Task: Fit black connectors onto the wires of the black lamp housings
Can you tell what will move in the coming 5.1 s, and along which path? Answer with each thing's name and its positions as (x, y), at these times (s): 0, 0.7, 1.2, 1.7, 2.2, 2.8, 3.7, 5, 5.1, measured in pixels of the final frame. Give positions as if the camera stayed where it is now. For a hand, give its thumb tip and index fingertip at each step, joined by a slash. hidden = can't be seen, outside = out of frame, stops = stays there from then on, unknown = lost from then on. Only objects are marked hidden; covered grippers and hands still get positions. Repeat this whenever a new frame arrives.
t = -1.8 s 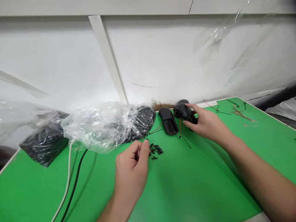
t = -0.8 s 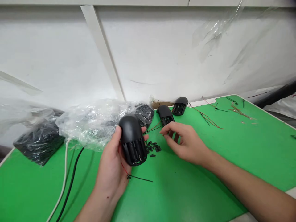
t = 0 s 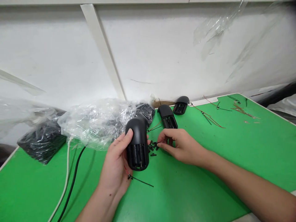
black lamp housing with wires: (137, 144) (153, 149) (157, 164) (152, 155) (138, 140) (139, 143) (134, 142) stops
small black connector: (157, 144) hidden hidden hidden hidden hidden hidden (161, 135) (160, 136)
left hand: (135, 130)/(140, 131) (156, 146)/(157, 132) (156, 149)/(163, 151) (152, 139)/(159, 142) (131, 131)/(144, 129) (151, 143)/(140, 128) (135, 133)/(135, 130) (133, 134)/(140, 133) (134, 134)/(139, 133)
right hand: (160, 145)/(161, 146) (165, 136)/(160, 137) (168, 142)/(162, 142) unknown

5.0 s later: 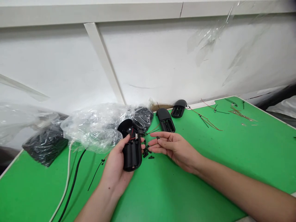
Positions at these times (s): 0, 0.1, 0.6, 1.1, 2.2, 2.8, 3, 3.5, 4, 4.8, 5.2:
black lamp housing with wires: (131, 145) (132, 145) (139, 148) (137, 148) (143, 150) (145, 150) (145, 150) (145, 151) (145, 156) (147, 157) (148, 160)
small black connector: (158, 138) (157, 139) (150, 146) (155, 141) (153, 142) (153, 142) (153, 143) (153, 144) hidden hidden hidden
left hand: (132, 137)/(138, 136) (132, 137)/(137, 136) (141, 136)/(139, 134) (140, 136)/(138, 134) (145, 138)/(144, 136) (148, 139)/(143, 135) (148, 139)/(143, 135) (150, 140)/(142, 135) (150, 144)/(143, 137) (151, 143)/(149, 139) (153, 146)/(151, 141)
right hand: (155, 140)/(150, 135) (154, 141)/(150, 137) (151, 149)/(151, 148) (153, 142)/(154, 144) (152, 146)/(153, 142) (152, 145)/(151, 143) (151, 145)/(150, 143) (152, 147)/(150, 144) (154, 149)/(156, 139) (155, 154)/(164, 164) (157, 156)/(166, 164)

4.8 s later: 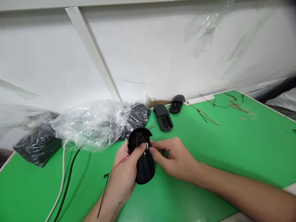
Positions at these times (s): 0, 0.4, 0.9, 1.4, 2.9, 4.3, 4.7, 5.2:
black lamp housing with wires: (142, 155) (144, 158) (145, 162) (145, 162) (146, 170) (146, 170) (128, 155) (128, 157)
left hand: (147, 141)/(145, 136) (149, 143)/(148, 139) (151, 145)/(149, 142) (124, 144)/(150, 142) (131, 137)/(155, 150) (130, 139)/(153, 150) (109, 130)/(134, 137) (111, 127)/(138, 134)
right hand: (151, 151)/(160, 161) (153, 154)/(163, 161) (154, 157)/(163, 164) (154, 157)/(167, 164) (154, 170)/(165, 174) (154, 169)/(164, 173) (151, 155)/(163, 164) (151, 153)/(150, 154)

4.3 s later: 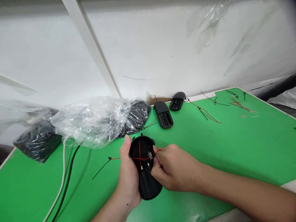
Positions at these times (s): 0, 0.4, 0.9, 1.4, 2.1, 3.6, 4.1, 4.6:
black lamp housing with wires: (146, 166) (127, 152) (128, 153) (135, 157) (136, 160) (138, 165) (135, 162) (137, 163)
left hand: (129, 136)/(153, 147) (109, 127)/(134, 134) (110, 124)/(138, 131) (132, 133)/(135, 138) (145, 145)/(137, 139) (146, 150)/(141, 143) (141, 144)/(135, 142) (143, 143)/(137, 140)
right hand: (154, 166)/(163, 170) (151, 152)/(163, 161) (151, 150)/(150, 151) (147, 159)/(142, 136) (149, 162)/(140, 139) (153, 159)/(143, 137) (147, 180)/(142, 134) (147, 208)/(138, 136)

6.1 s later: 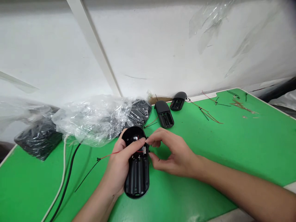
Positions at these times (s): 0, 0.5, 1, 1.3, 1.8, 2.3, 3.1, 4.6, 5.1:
black lamp housing with wires: (136, 162) (137, 163) (137, 162) (136, 161) (136, 162) (137, 161) (134, 160) (136, 163) (147, 142)
left hand: (145, 138)/(139, 137) (146, 137)/(140, 135) (144, 135)/(139, 135) (144, 137)/(138, 134) (145, 137)/(139, 137) (145, 136)/(139, 136) (142, 134)/(138, 144) (146, 137)/(139, 142) (145, 137)/(137, 123)
right hand: (154, 156)/(148, 146) (153, 156)/(148, 143) (154, 157)/(148, 145) (153, 156)/(147, 145) (153, 155)/(148, 144) (153, 156)/(149, 144) (151, 156)/(149, 145) (153, 152)/(152, 142) (143, 167)/(145, 127)

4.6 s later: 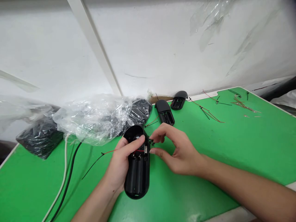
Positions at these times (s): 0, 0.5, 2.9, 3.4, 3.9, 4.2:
black lamp housing with wires: (137, 162) (148, 141) hidden hidden hidden hidden
left hand: (146, 136)/(139, 141) (145, 136)/(138, 122) (132, 128)/(135, 133) (134, 128)/(136, 136) unknown
right hand: (153, 151)/(152, 141) (144, 166)/(145, 126) unknown

